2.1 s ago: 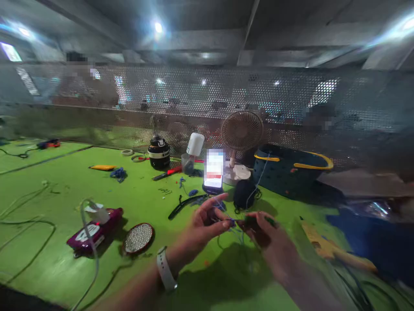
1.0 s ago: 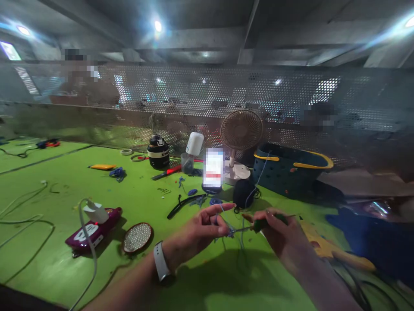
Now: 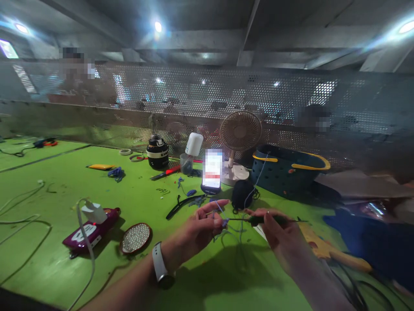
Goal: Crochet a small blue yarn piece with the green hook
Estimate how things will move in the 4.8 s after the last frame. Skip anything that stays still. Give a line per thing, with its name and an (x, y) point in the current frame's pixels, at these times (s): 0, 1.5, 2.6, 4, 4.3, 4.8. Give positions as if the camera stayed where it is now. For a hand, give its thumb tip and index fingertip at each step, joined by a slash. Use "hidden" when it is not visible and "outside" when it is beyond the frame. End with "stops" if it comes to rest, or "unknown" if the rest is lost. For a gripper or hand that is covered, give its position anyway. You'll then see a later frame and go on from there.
green crochet hook: (261, 220) (264, 243) (264, 238) (267, 237) (269, 232) (269, 232)
small blue crocheted yarn piece: (224, 224) (236, 228) (237, 227) stops
left hand: (224, 223)/(228, 202) (238, 228)/(226, 202) (236, 232)/(232, 207) (234, 237)/(232, 206) stops
right hand: (263, 216)/(259, 215) (244, 233)/(237, 224) (255, 239)/(246, 230) (257, 234)/(247, 227) (261, 228)/(252, 225) (259, 228)/(250, 227)

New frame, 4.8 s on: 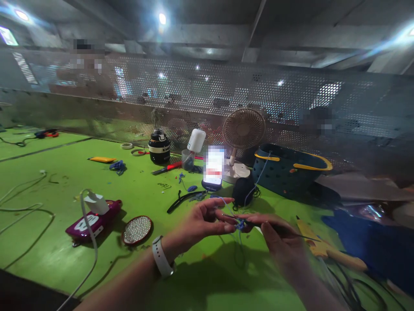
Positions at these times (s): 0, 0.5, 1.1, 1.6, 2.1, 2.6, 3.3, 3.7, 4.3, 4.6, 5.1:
green crochet hook: (270, 227) (269, 227) (269, 225) (270, 224) (270, 224) (269, 225) (269, 231) (249, 237) (266, 231) (264, 224) (260, 219)
small blue crocheted yarn piece: (241, 225) (240, 225) (237, 226) (235, 226) (234, 226) (233, 227) (229, 226) (232, 221) (229, 225) (230, 226) (230, 218)
left hand: (235, 230)/(233, 201) (235, 232)/(234, 203) (229, 230)/(232, 202) (228, 228)/(231, 200) (228, 228)/(232, 201) (228, 231)/(233, 202) (231, 234)/(232, 202) (231, 222)/(229, 197) (223, 227)/(232, 208) (224, 225)/(233, 208) (230, 222)/(232, 201)
right hand: (261, 223)/(252, 222) (259, 223)/(251, 221) (264, 220)/(256, 222) (271, 217)/(262, 220) (269, 217)/(262, 219) (264, 219)/(257, 221) (250, 227)/(240, 228) (236, 235)/(227, 227) (259, 228)/(252, 226) (265, 215)/(259, 215) (258, 210)/(251, 212)

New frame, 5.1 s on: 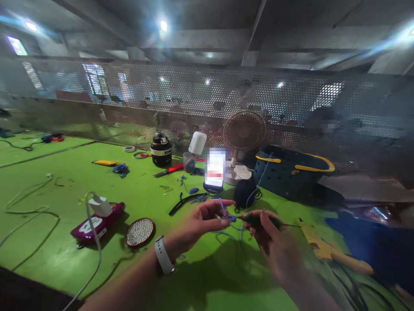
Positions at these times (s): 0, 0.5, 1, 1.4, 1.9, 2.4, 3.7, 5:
green crochet hook: (261, 221) (260, 225) (264, 234) (256, 234) (258, 236) (262, 236) (257, 240) (288, 217)
small blue crocheted yarn piece: (231, 219) (231, 219) (235, 221) (235, 220) (237, 223) (236, 223) (236, 221) (257, 205)
left hand: (232, 224)/(233, 203) (235, 223)/(231, 200) (234, 219)/(233, 203) (235, 219)/(230, 202) (235, 225)/(232, 205) (236, 222)/(230, 200) (237, 222)/(213, 189) (225, 210)/(230, 212)
right hand: (259, 212)/(252, 214) (256, 219)/(251, 217) (248, 227)/(242, 224) (242, 231)/(241, 224) (243, 231)/(237, 223) (243, 230)/(239, 224) (241, 232)/(236, 226) (274, 211)/(269, 204)

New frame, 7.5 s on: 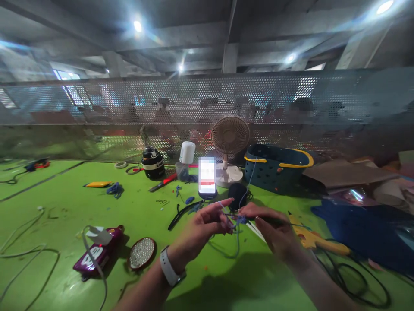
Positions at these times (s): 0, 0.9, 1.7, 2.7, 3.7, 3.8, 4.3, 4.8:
green crochet hook: (265, 220) (250, 226) (247, 223) (248, 220) (250, 223) stops
small blue crocheted yarn piece: (241, 220) (226, 224) stops
left hand: (230, 228)/(231, 200) (233, 230)/(220, 197) (232, 233)/(221, 203) (230, 229)/(216, 202) (229, 228)/(219, 201) stops
right hand: (254, 219)/(247, 216) (233, 224)/(229, 219) (232, 223)/(230, 220) (234, 217)/(231, 216) (234, 222)/(231, 219) stops

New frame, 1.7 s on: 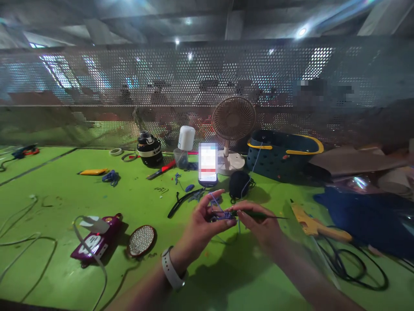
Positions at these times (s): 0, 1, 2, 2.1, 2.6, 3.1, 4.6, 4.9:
green crochet hook: (253, 213) (253, 210) (256, 214) (256, 214) (256, 215) (256, 214) (241, 205) (240, 204)
left hand: (237, 223)/(223, 192) (234, 220)/(217, 190) (233, 219)/(221, 189) (235, 222)/(221, 189) (235, 222)/(220, 188) (227, 214)/(222, 190) (219, 209)/(220, 205) (220, 214)/(222, 207)
right hand: (236, 213)/(234, 210) (238, 207)/(235, 206) (239, 212)/(236, 210) (239, 212)/(236, 210) (239, 212)/(236, 209) (240, 214)/(237, 212) (230, 216)/(226, 217) (231, 216)/(227, 215)

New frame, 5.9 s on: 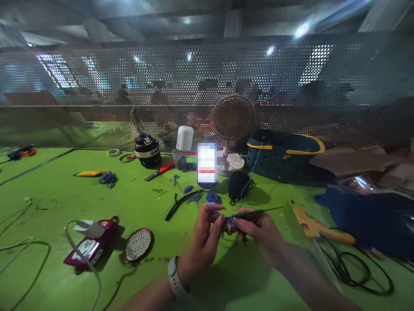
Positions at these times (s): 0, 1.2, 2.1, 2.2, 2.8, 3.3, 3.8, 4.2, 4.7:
green crochet hook: (249, 213) (249, 223) (247, 221) (247, 223) (245, 233) (249, 223) (254, 225) (256, 223) (258, 222)
small blue crocheted yarn piece: (229, 223) (228, 218) (227, 215) (225, 213) (227, 217) (224, 216) (219, 215) stops
left hand: (221, 218)/(222, 210) (228, 217)/(220, 199) (227, 213)/(220, 197) (226, 211)/(218, 196) (228, 214)/(217, 194) (225, 215)/(220, 194) (220, 213)/(218, 191) stops
right hand: (232, 221)/(229, 223) (234, 223)/(232, 219) (233, 220)/(229, 214) (232, 219)/(228, 213) (233, 224)/(226, 216) (238, 227)/(231, 218) (243, 227)/(235, 220) (246, 228)/(237, 221) (247, 222)/(240, 217)

